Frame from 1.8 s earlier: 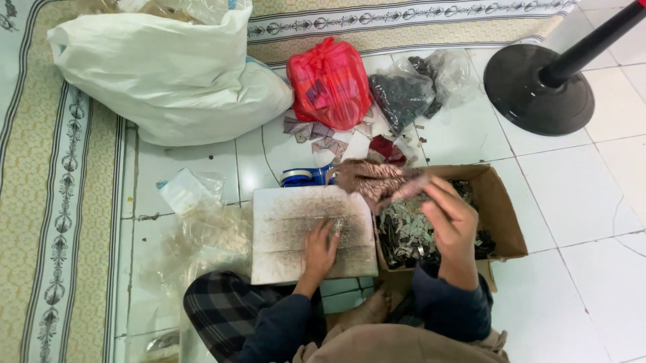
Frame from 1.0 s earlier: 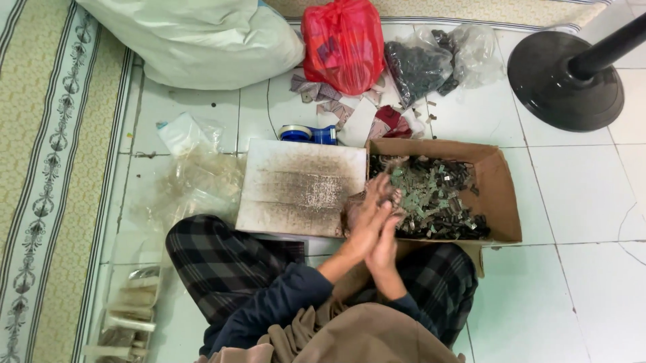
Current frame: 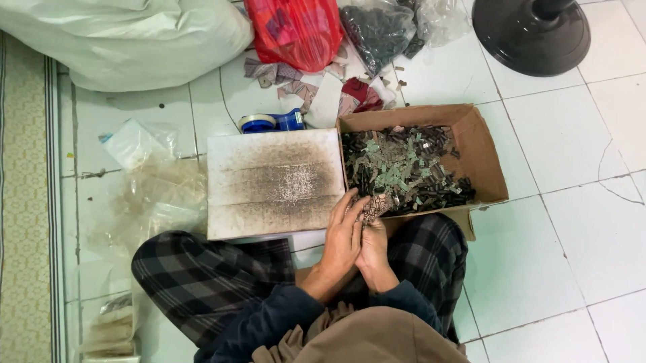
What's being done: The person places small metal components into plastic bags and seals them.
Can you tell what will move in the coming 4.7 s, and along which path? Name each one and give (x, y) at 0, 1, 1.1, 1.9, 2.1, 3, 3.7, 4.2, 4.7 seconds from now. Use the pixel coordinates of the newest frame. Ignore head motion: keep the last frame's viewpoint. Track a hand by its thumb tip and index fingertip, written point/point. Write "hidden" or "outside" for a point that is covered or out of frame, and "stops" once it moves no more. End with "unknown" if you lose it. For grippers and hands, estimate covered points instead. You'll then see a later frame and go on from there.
brown patterned cloth: (371, 208) (311, 135) (313, 105) (326, 94) stops
flat gray-green metal strip: hidden hidden hidden hidden hidden hidden (298, 166) (272, 164) (273, 168)
left hand: (359, 216)/(369, 197) (304, 117)/(314, 100) (302, 88)/(314, 68) (362, 159)/(366, 152) (352, 166)/(355, 159) (367, 163)/(379, 156) (302, 169)/(301, 157) (273, 161)/(270, 142) (358, 177)/(361, 178)
right hand: (355, 214)/(352, 212) (349, 207)/(350, 198) (353, 207)/(354, 198) (411, 176)/(407, 167) (398, 152)/(395, 145) (388, 179)/(379, 184) (307, 171)/(300, 161) (280, 170)/(275, 158) (373, 171)/(373, 170)

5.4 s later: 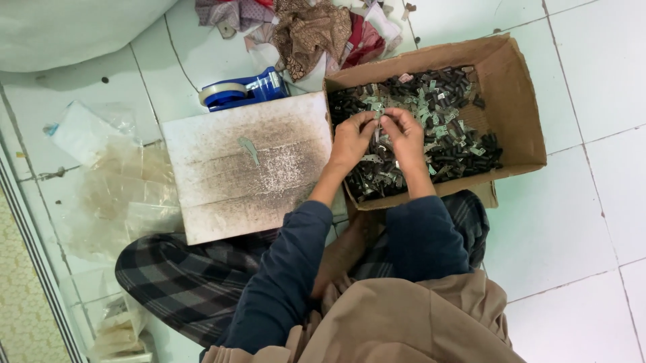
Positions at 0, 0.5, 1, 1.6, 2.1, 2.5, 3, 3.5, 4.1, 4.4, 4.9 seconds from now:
flat gray-green metal strip: (380, 116) (277, 151) (250, 147) (242, 154) stops
left hand: (376, 119)/(377, 113) (253, 160)/(243, 146) (251, 160)/(240, 145) (360, 162)/(372, 149) (378, 183)/(375, 150) (375, 176)/(378, 162) (371, 171)/(373, 160) (362, 164)/(363, 148) (362, 165)/(366, 154) (367, 158)/(372, 144) (359, 144)/(368, 129)
right hand: (383, 117)/(384, 112) (280, 148)/(279, 140) (251, 142)/(254, 136) (379, 139)/(378, 134) (426, 147)/(422, 131) (411, 153)/(405, 141) (383, 142)/(383, 119) (395, 155)/(378, 159) (380, 133)/(389, 120) (381, 146)/(382, 140) (389, 148)/(390, 141)

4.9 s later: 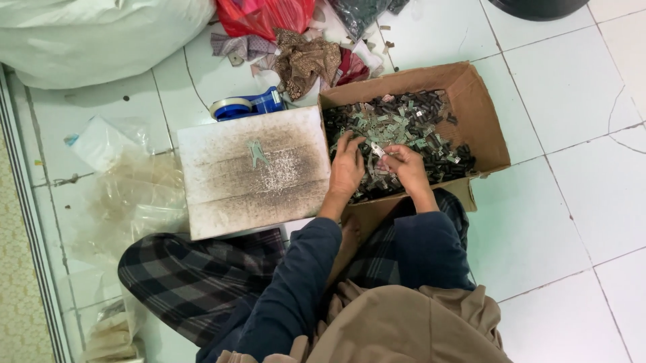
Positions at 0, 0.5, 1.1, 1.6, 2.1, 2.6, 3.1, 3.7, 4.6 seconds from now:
flat gray-green metal strip: (378, 150) (313, 155) (260, 151) (263, 156) stops
left hand: (357, 150)/(365, 137) (299, 165)/(296, 148) (268, 172)/(267, 158) (357, 175)/(358, 175) (363, 166)/(367, 159) (265, 177)/(269, 162) (277, 169)/(284, 159) (350, 166)/(347, 151) (355, 171)/(351, 171)
right hand: (383, 156)/(383, 150) (315, 161)/(315, 152) (279, 151)/(277, 141) (373, 169)/(366, 157) (372, 152)/(373, 150) (273, 155)/(272, 143) (290, 142)/(287, 131) (388, 148)/(386, 140) (375, 162)/(378, 151)

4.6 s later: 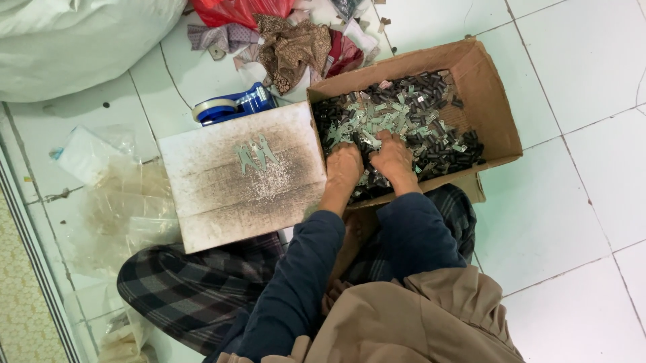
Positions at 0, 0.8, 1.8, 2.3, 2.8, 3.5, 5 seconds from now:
flat gray-green metal strip: hidden (367, 139) (327, 144) (287, 159) (285, 164) (273, 178) (273, 178)
left hand: (356, 160)/(352, 159) (359, 141)/(364, 132) (316, 157)/(315, 149) (264, 152)/(262, 145) (273, 184)/(268, 175) (363, 181)/(365, 156) (347, 158)/(352, 146)
right hand: (376, 151)/(378, 138) (375, 134)/(368, 131) (345, 147)/(334, 141) (276, 154)/(268, 141) (275, 172)/(269, 154) (379, 157)/(385, 145) (395, 145)/(385, 140)

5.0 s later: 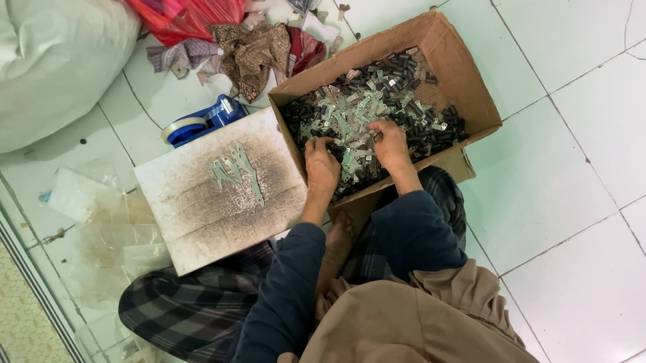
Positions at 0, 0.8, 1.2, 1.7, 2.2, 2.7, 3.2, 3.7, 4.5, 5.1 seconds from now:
flat gray-green metal strip: hidden hidden hidden hidden hidden hidden hidden (359, 151) (250, 200) (251, 202)
left hand: (330, 156)/(333, 142) (346, 144)/(344, 136) (321, 133)/(324, 136) (320, 132)/(323, 134) (321, 132)/(323, 133) (323, 132)/(324, 134) (325, 133)/(327, 136) (332, 137)/(331, 137) (232, 205)/(228, 198) (238, 192)/(233, 180)
right hand: (379, 133)/(368, 129) (365, 134)/(366, 127) (339, 180)/(338, 145) (357, 149)/(363, 124) (382, 125)/(377, 116) (390, 126)/(379, 118) (380, 138)/(368, 123) (365, 155)/(365, 150) (258, 202)/(253, 194) (286, 181)/(276, 178)

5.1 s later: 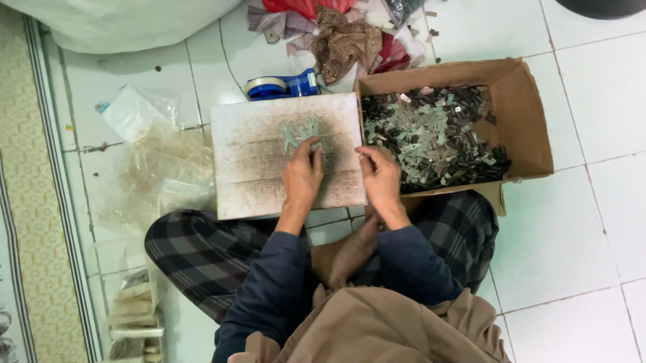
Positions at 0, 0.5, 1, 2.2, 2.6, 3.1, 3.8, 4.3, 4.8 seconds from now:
flat gray-green metal strip: (313, 154) (311, 170) (311, 170) (311, 170) (311, 170) (311, 170) (311, 170) hidden hidden
flat gray-green metal strip: hidden hidden hidden hidden hidden (411, 164) (364, 184) (310, 180) hidden
left hand: (319, 152)/(318, 140) (390, 165)/(395, 157) (395, 159)/(396, 149) (400, 158)/(409, 149) (411, 155)/(404, 154) (411, 157)/(404, 158) (302, 184)/(292, 187) (296, 182)/(288, 186) (189, 183)/(189, 177)
right hand: (361, 158)/(355, 151) (409, 158)/(407, 143) (409, 153)/(407, 142) (426, 154)/(427, 152) (421, 162)/(416, 155) (415, 174)/(415, 169) (361, 183)/(365, 169) (309, 182)/(311, 166) (234, 196)/(229, 188)

